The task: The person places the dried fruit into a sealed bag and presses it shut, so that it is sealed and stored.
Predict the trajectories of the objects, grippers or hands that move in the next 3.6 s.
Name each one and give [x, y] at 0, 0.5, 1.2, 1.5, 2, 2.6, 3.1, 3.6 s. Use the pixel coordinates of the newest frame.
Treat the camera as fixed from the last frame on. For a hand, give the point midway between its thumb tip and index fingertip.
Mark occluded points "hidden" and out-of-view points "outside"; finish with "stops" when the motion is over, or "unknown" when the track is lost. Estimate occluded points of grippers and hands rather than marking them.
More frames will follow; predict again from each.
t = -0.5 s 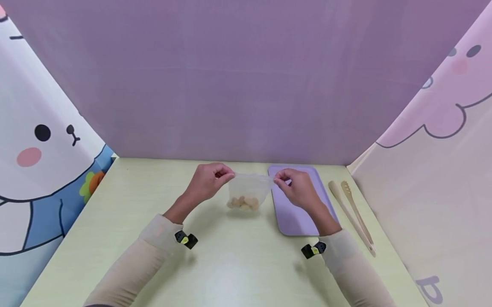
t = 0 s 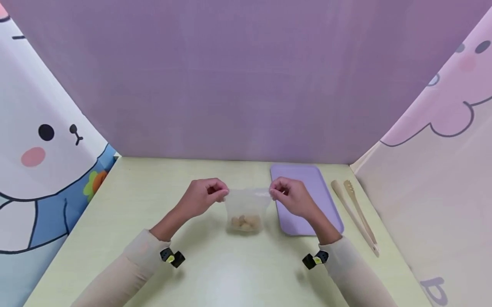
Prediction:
left hand: [227, 194] [228, 182] [228, 182] [227, 184] [227, 183] [227, 185] [225, 182] [226, 176]
right hand: [269, 192] [264, 185] [258, 183] [257, 183] [257, 186] [257, 188] [257, 187] [260, 182]

